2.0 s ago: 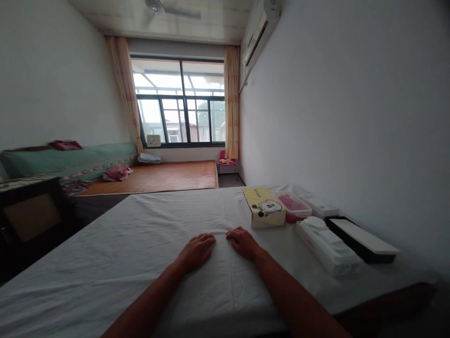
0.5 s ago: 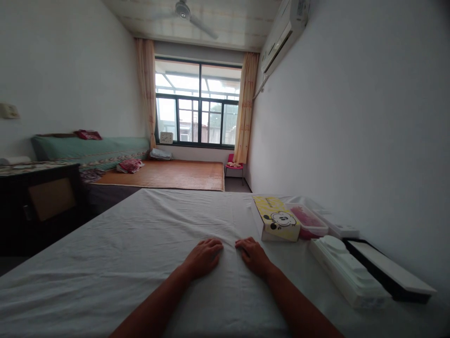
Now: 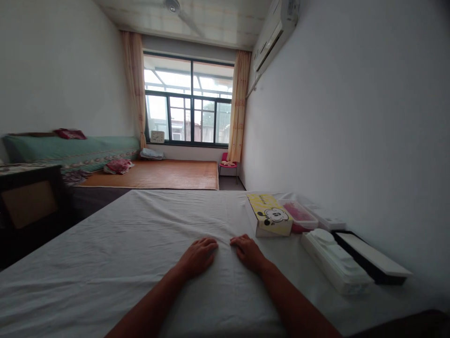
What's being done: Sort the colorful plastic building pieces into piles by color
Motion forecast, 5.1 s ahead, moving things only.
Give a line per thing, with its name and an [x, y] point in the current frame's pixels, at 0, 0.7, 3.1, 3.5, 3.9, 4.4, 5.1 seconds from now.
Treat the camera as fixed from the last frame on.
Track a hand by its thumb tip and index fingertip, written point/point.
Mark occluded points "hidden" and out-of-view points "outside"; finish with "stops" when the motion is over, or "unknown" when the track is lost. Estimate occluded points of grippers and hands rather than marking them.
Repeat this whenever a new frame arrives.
black box: [370, 260] [370, 260] hidden hidden [174, 248] [139, 259] [139, 259]
flat white lid: [373, 253] [373, 253] hidden hidden [174, 243] [138, 256] [138, 256]
long white box: [334, 267] [334, 267] [305, 269] [286, 270] [138, 256] [99, 274] [99, 274]
white molded plastic lid: [336, 254] [336, 254] [309, 260] [289, 261] [139, 241] [100, 260] [100, 260]
left hand: [211, 257]/[219, 248] [231, 254]/[238, 256] [308, 284]/[303, 267] [281, 298]/[277, 269] [117, 266]/[125, 250] [82, 264]/[88, 254] [191, 246]/[199, 238]
right hand: [239, 250]/[229, 245] [378, 234]/[377, 231] unknown

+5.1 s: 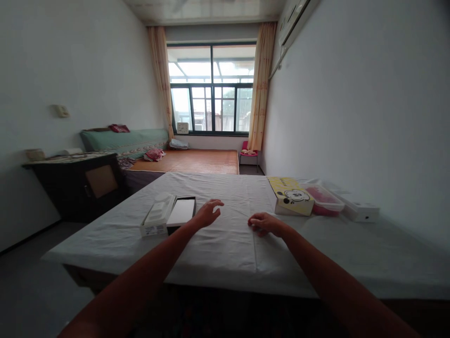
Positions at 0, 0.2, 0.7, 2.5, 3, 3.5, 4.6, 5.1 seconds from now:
yellow cartoon box: [290, 195] [290, 195] [290, 195] [245, 190] [170, 173] [153, 184] stops
clear container of pink pieces: [324, 200] [324, 200] [324, 200] hidden [202, 175] [183, 185] stops
white phone box: [359, 208] [359, 208] [359, 208] [359, 208] [359, 208] [359, 208] [359, 208] [349, 204]
left hand: [218, 210]/[224, 205] [226, 212]/[232, 207] [234, 213]/[240, 209] [237, 186]/[235, 182] [158, 169]/[161, 169] [136, 185]/[136, 185] unknown
right hand: [249, 221]/[249, 224] [249, 219]/[249, 223] [258, 203]/[258, 209] unknown

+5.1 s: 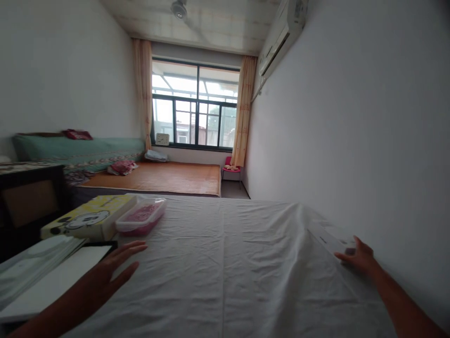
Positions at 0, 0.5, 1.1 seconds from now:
white phone box: [336, 242] [251, 229] [106, 273]
left hand: [140, 263]/[150, 246] [130, 311]/[145, 288] [83, 331]/[96, 291]
right hand: [336, 250]/[352, 235] [264, 243]/[271, 221] [123, 298]/[149, 255]

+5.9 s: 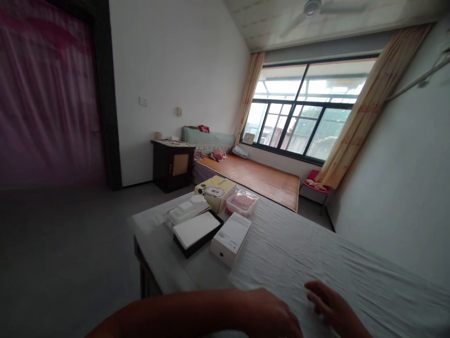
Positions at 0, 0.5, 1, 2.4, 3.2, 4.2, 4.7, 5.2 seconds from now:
white phone box: [231, 238] [228, 244] [230, 243] [233, 218] [246, 207] [288, 274] [293, 274] [310, 271]
white phone box lid: hidden hidden [233, 237] [299, 246] [298, 250] [301, 268] [298, 267] hidden
blue plastic building pieces: hidden hidden hidden [242, 218] [263, 247] [258, 235] stops
right hand: [306, 292]/[302, 288] [239, 241]/[218, 226] [248, 249]/[228, 221] [305, 257]/[298, 244] [305, 261]/[298, 248] [321, 286]/[291, 243] [322, 285]/[289, 253] [317, 297]/[299, 257]

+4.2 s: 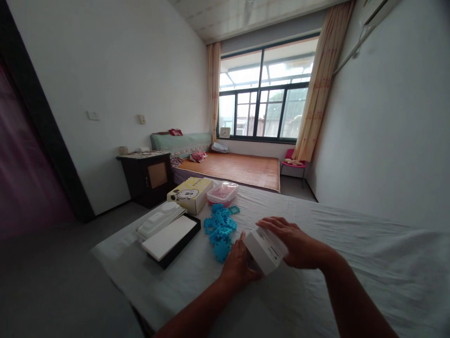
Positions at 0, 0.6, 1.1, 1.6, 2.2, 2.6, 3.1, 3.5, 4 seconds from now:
white phone box: [262, 253] [266, 252] [280, 244] [314, 238] [347, 231] stops
black box: [172, 241] [172, 241] [172, 241] [172, 241] [175, 241] [199, 235] [202, 237] [205, 219] [221, 204]
flat white lid: [169, 237] [169, 237] [169, 237] [169, 237] [173, 236] [199, 229] [228, 215] [276, 222] [277, 223]
white plastic building pieces: hidden hidden hidden hidden hidden hidden [207, 232] [207, 215] hidden
left hand: [262, 279]/[249, 234] [257, 268]/[252, 236] [254, 269]/[263, 244] [193, 264]/[205, 253] [172, 258]/[148, 238] [194, 255]/[177, 230] [199, 252]/[189, 223] [198, 236]/[199, 211] [214, 227]/[230, 217]
right hand: [287, 255]/[258, 224] [290, 253]/[261, 234] [290, 264]/[269, 235] [325, 223]/[323, 205] [238, 250]/[230, 228] [190, 259]/[193, 231] [243, 221]/[241, 212] [292, 233]/[292, 230] [292, 234]/[293, 230]

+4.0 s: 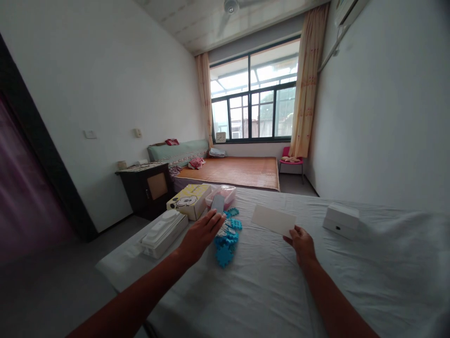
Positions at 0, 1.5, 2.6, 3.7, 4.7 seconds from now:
black box: [217, 207] [263, 240] [265, 242] [274, 229] [300, 211]
flat white lid: [274, 221] [258, 238] [265, 243] [277, 235] [299, 213]
left hand: [211, 230]/[226, 219] [264, 262]/[249, 230] [263, 271]/[256, 237] [231, 271]/[241, 261] [159, 247]/[140, 233]
right hand: [288, 229]/[290, 225] [269, 247]/[261, 233] [276, 264]/[266, 245] [288, 253]/[281, 232] unknown

